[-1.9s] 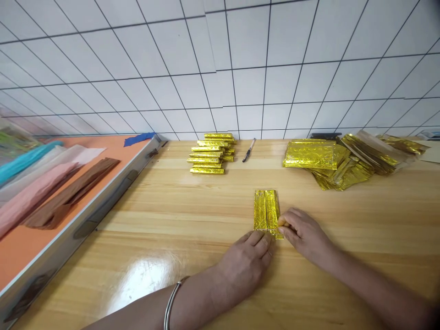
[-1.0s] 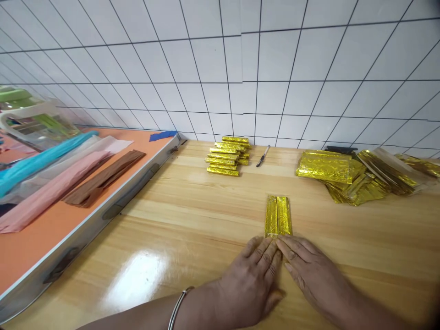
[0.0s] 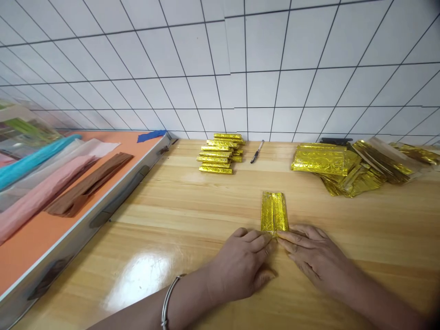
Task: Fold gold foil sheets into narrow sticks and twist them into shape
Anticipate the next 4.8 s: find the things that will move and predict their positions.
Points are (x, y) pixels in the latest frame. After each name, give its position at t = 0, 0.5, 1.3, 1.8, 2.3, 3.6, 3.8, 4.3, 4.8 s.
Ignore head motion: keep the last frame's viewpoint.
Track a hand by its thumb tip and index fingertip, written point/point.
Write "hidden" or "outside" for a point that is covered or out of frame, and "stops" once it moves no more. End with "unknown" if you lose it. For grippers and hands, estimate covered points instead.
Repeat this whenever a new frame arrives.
gold foil sheet: (274, 213) (275, 216) (279, 217) (290, 227) (283, 250) (276, 229) stops
left hand: (277, 278)/(280, 246) (270, 271)/(279, 246) (274, 273)/(281, 243) (283, 253)/(276, 247) (272, 225)/(277, 225) (271, 264)/(269, 211) unknown
right hand: (295, 253)/(277, 239) (304, 252)/(288, 241) (301, 260)/(289, 251) (312, 227)/(300, 213) unknown

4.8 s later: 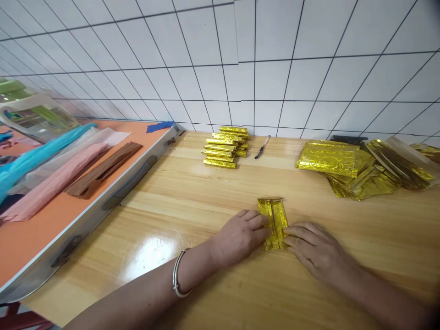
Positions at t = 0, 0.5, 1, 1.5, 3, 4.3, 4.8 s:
gold foil sheet: (274, 223) (273, 222) (273, 219) (274, 219) (273, 220) (272, 230) (269, 230)
left hand: (266, 241)/(276, 234) (271, 253)/(274, 246) (268, 237)/(266, 239) (269, 236)/(262, 238) (269, 303)/(278, 265) (302, 316)/(300, 280) (254, 235)/(256, 224)
right hand: (295, 246)/(284, 242) (293, 245)/(285, 241) (291, 238)/(291, 242) (289, 238)/(294, 239) (294, 266)/(282, 243) (299, 248)/(288, 228) (292, 243)/(283, 225)

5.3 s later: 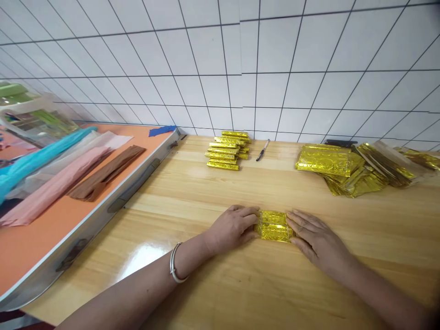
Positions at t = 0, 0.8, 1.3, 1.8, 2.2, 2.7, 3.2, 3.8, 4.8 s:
left hand: (259, 233)/(263, 223) (260, 233)/(263, 224) (259, 234)/(262, 222) (257, 237)/(265, 231) (260, 247)/(268, 236) (257, 248)/(263, 242) (258, 245)/(266, 240) (264, 244)/(264, 243) (257, 243)/(262, 242)
right hand: (295, 237)/(285, 219) (298, 235)/(288, 217) (298, 235)/(288, 217) (299, 239)/(288, 221) (302, 250)/(292, 238) (300, 255)/(293, 240) (302, 252)/(293, 238) (303, 246)/(293, 237) (304, 249)/(298, 246)

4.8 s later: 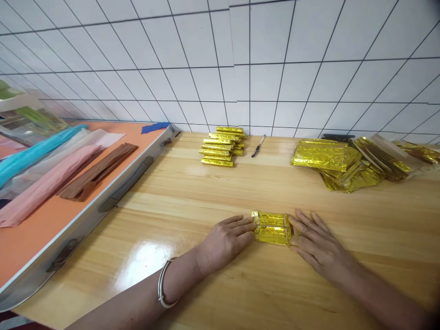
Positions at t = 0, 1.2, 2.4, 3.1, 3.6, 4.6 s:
left hand: (251, 241)/(256, 239) (251, 233)/(251, 240) (250, 234)/(253, 234) (266, 258)/(270, 250) (267, 261)/(271, 252) (263, 249)/(268, 245)
right hand: (298, 245)/(292, 243) (294, 239)/(293, 241) (292, 235)/(300, 236) (292, 234)/(295, 234) (292, 247)/(282, 240) (303, 248)/(291, 245)

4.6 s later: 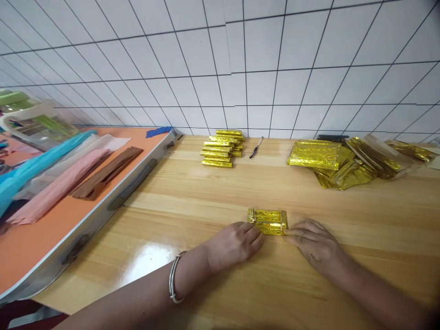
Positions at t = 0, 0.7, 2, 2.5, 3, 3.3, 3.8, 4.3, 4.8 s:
left hand: (258, 242)/(263, 239) (255, 237)/(261, 234) (251, 232)/(256, 234) (253, 234)/(257, 233) (250, 232)/(254, 233) (250, 230)/(254, 231) (250, 231)/(254, 233) (251, 219)/(253, 221) (251, 217)/(253, 219)
right hand: (296, 242)/(284, 239) (294, 238)/(281, 232) (295, 234)/(285, 232) (295, 234)/(285, 231) (294, 233)/(287, 230) (293, 232)/(286, 230) (293, 230)/(287, 230) (289, 219)/(287, 222) (288, 216)/(286, 220)

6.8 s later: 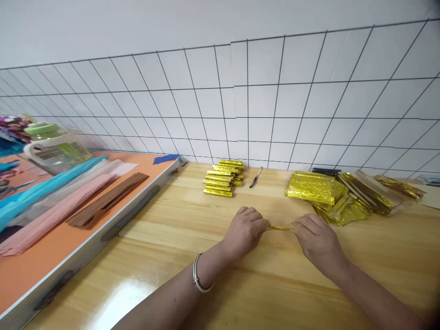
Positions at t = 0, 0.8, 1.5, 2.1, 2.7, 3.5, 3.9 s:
gold foil sheet: (279, 227) (268, 222) (270, 226) (270, 221) (267, 220) (275, 218) (277, 220)
left hand: (267, 227)/(270, 227) (259, 219)/(262, 219) (265, 223)/(267, 227) (255, 213)/(256, 216) (262, 218)/(260, 217) (268, 227)/(259, 228) (271, 234)/(266, 230)
right hand: (297, 230)/(289, 228) (280, 225)/(275, 224) (273, 231)/(272, 233) (277, 229)/(286, 239) (273, 229)/(281, 239) (293, 211)/(295, 225) (293, 213)/(296, 224)

